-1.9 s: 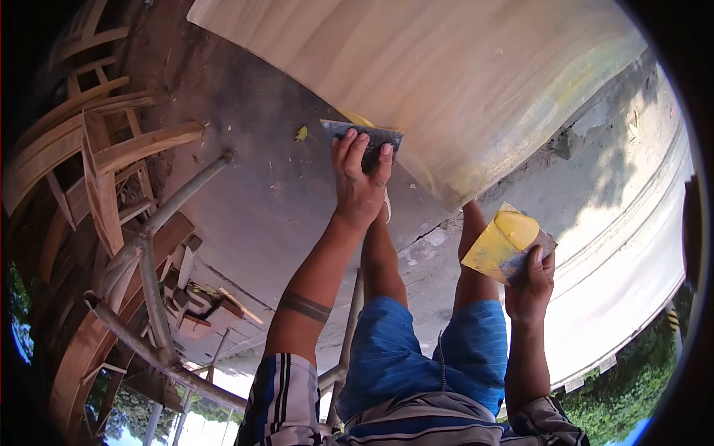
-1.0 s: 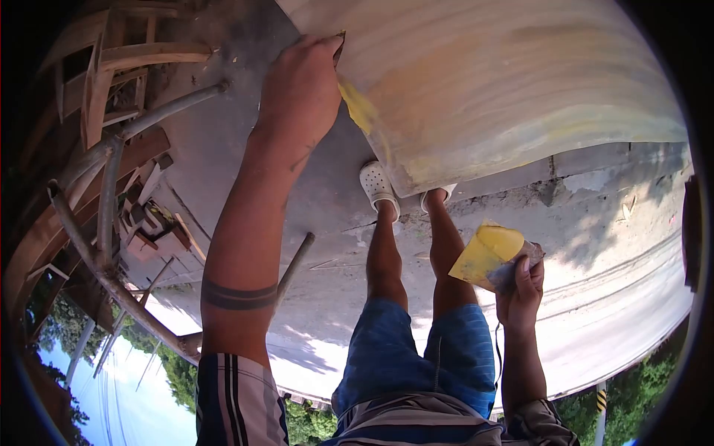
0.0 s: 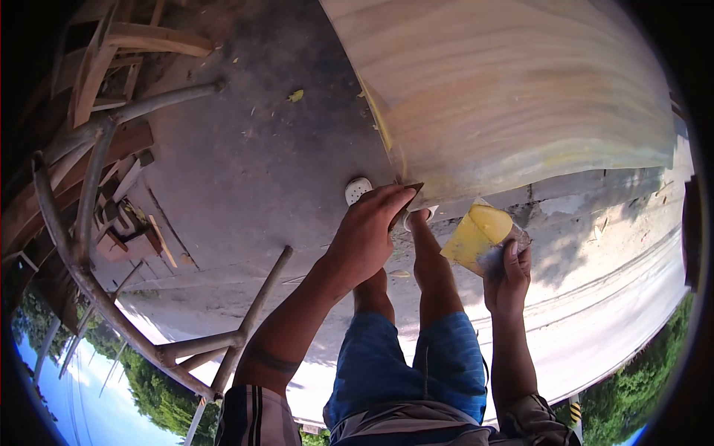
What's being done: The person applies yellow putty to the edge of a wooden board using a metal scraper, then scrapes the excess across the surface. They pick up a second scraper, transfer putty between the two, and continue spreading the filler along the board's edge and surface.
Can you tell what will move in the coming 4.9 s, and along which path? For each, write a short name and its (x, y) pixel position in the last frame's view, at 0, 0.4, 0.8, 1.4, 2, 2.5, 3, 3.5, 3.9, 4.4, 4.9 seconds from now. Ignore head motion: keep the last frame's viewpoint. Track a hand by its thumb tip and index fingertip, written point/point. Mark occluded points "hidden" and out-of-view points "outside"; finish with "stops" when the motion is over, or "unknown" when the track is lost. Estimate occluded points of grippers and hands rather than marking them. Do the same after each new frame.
dark metal scraper: (404, 204) (417, 257) (355, 72) (415, 217) (314, 11) (416, 206) (390, 138) (410, 276) (386, 259) (490, 221) (490, 223)
metal scraper loaded with yellow putty: (484, 240) (461, 216) (501, 248) (482, 249) (487, 250) (488, 248) (490, 255) (469, 245) (468, 253) (505, 258) (497, 259)
left hand: (375, 216)/(405, 182) (393, 266)/(419, 236) (330, 100)/(364, 62) (398, 243)/(427, 209) (295, 40)/(318, 6) (395, 219)/(420, 193) (369, 166)/(397, 133) (400, 295)/(433, 262) (361, 280)/(412, 241) (448, 268)/(509, 258) (460, 269)/(499, 253)
right hand: (515, 244)/(508, 225) (496, 224)/(482, 205) (529, 259)/(523, 237) (512, 258)/(503, 240) (519, 257)/(511, 239) (519, 257)/(511, 237) (517, 263)/(509, 243) (504, 255)/(496, 236) (504, 263)/(496, 241) (531, 272)/(527, 251) (523, 267)/(514, 248)

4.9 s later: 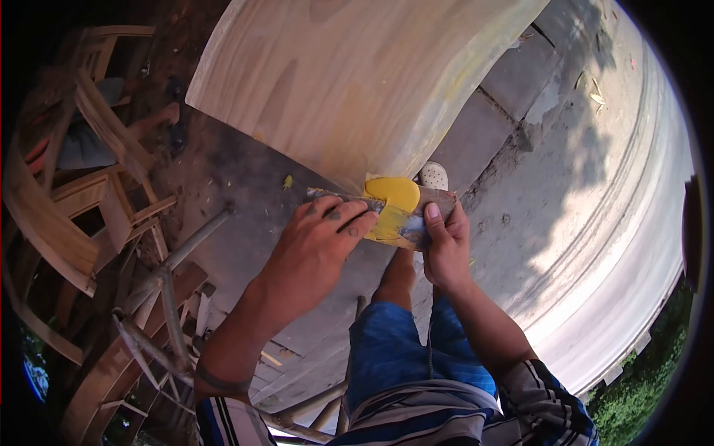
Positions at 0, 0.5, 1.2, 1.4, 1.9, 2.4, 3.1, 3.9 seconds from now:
dark metal scraper: (345, 205) (332, 230) (368, 230) (419, 198) hidden hidden hidden hidden
metal scraper loaded with yellow putty: (406, 212) (395, 214) (423, 193) (489, 166) (637, 65) hidden hidden hidden
left hand: (345, 241)/(371, 214) (332, 266)/(366, 241) (366, 253)/(379, 210) (406, 224)/(432, 174) unknown
right hand: (431, 202)/(420, 194) (421, 206)/(412, 194) (462, 188)/(446, 170) (532, 162)/(512, 141) unknown

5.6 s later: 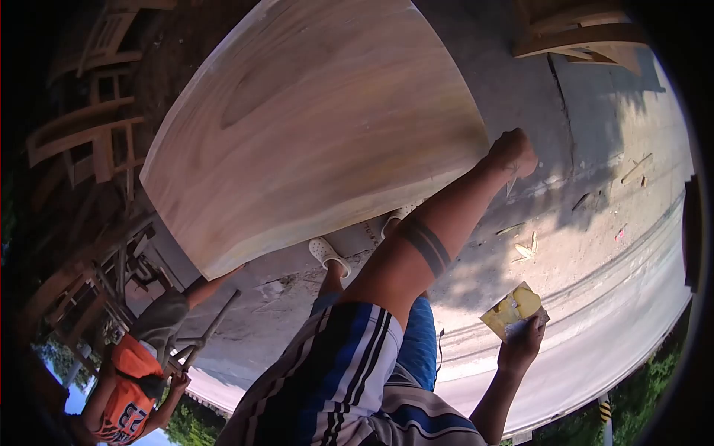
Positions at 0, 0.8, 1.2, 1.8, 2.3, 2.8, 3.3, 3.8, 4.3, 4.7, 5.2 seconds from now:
dark metal scraper: hidden (405, 48) (523, 186) (431, 137) (456, 116) (469, 89) (457, 66) (492, 128) (481, 124) (469, 107) (485, 141)
metal scraper loaded with yellow putty: (514, 312) (528, 291) (540, 239) (509, 200) (526, 199) (542, 191) (547, 195) (546, 195) (543, 206) stops
left hand: (515, 156)/(515, 145) (420, 68)/(419, 48) (502, 200)/(532, 195) (417, 146)/(447, 130) (454, 139)/(470, 117) (471, 105)/(482, 88) (450, 80)/(460, 59) (484, 141)/(495, 121) (494, 142)/(496, 129) (479, 132)/(484, 112) (484, 161)/(501, 144)
right hand: (539, 319)/(535, 303) (552, 294)/(545, 279) (558, 252)/(553, 239) (531, 219)/(528, 206) (548, 207)/(541, 198) (563, 194)/(554, 187) (567, 199)/(558, 193) (566, 199)/(557, 192) (562, 209)/(554, 203) stops

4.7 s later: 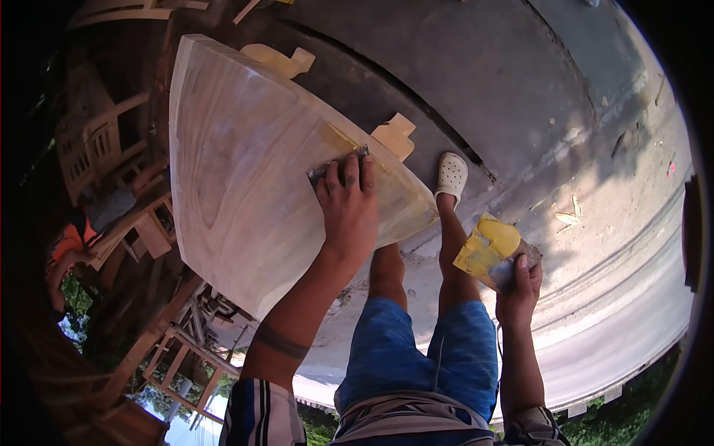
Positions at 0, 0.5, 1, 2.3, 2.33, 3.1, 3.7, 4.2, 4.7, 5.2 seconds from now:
dark metal scraper: (338, 171) (374, 203) (384, 205) (359, 309) (357, 317) (353, 260) (411, 246) (431, 239) (426, 245) (410, 240)
metal scraper loaded with yellow putty: (495, 253) (496, 248) hidden (451, 284) (445, 288) (468, 351) (486, 347) (476, 350) (463, 351) (461, 349)
left hand: (365, 193)/(364, 161) (383, 225)/(399, 195) (376, 221)/(396, 190) (348, 327)/(344, 290) (347, 333)/(342, 297) (340, 281)/(362, 262) (409, 265)/(428, 243) (416, 257)/(443, 238) (424, 274)/(434, 254) (399, 259)/(429, 247)

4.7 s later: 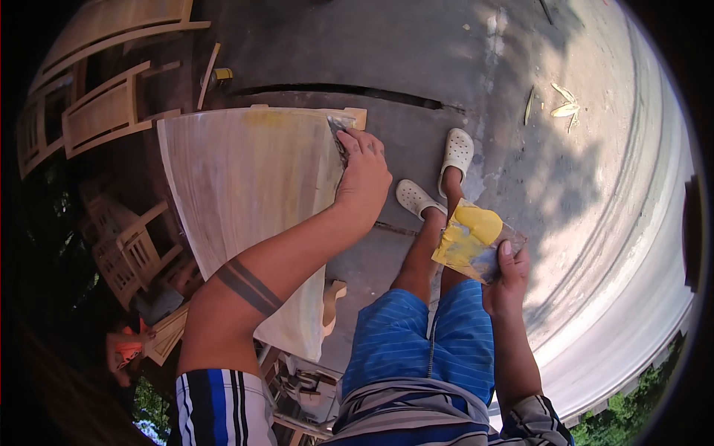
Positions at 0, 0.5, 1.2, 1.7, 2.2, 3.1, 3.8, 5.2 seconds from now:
dark metal scraper: (339, 138) (313, 136) (324, 345) (346, 381) (407, 393) (430, 390) (367, 424) (322, 376)
metal scraper loaded with yellow putty: (476, 242) (478, 247) (424, 286) (227, 430) (247, 438) outside outside (252, 388)
left hand: (360, 169)/(362, 147) (318, 161)/(338, 136) (319, 354)/(325, 339) (351, 388)/(346, 375) (413, 400)/(405, 388) (434, 396)/(426, 385) (370, 426)/(359, 421) (326, 375)/(315, 374)
right hand: (509, 245)/(499, 228) (509, 251)/(500, 234) (465, 293)/(448, 254) (200, 445)/(197, 420) outside/(216, 430) outside/(250, 440) outside/(270, 444) (238, 394)/(240, 381)

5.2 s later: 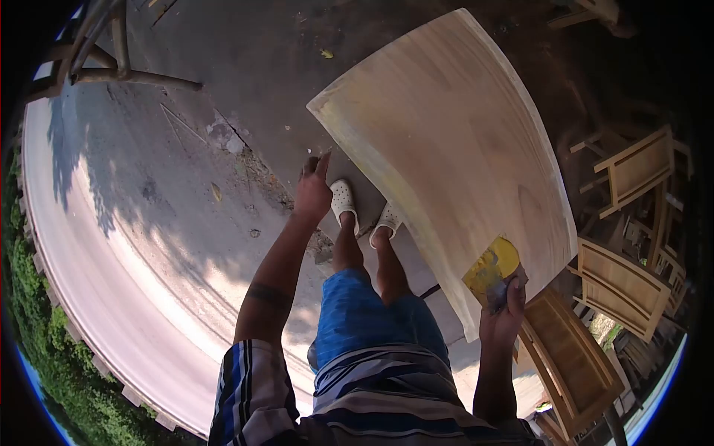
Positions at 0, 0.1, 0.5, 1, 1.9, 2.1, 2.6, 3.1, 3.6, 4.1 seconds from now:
dark metal scraper: (316, 164) (322, 151) (352, 178) (383, 220) (362, 254) (407, 310) (377, 315) (359, 331) (365, 313) (363, 319)
metal scraper loaded with yellow putty: (494, 274) (489, 275) (469, 262) (469, 257) (536, 317) (549, 334) (520, 326) (508, 324) (517, 321) (509, 315)
left hand: (319, 180)/(326, 152) (328, 171)/(335, 144) (354, 198)/(360, 171) (380, 232)/(384, 203) (348, 266)/(366, 248) (392, 323)/(408, 303) (364, 329)/(378, 311) (348, 346)/(361, 324) (351, 327)/(366, 308) (352, 331)/(367, 311)
right hand: (519, 282)/(512, 258) (512, 281)/(506, 261) (491, 266)/(485, 250) (493, 263)/(485, 244) (562, 321)/(555, 296) (571, 333)/(569, 316) (547, 329)/(542, 309) (541, 328)/(530, 298) (545, 319)/(539, 298) (537, 312)/(531, 292)

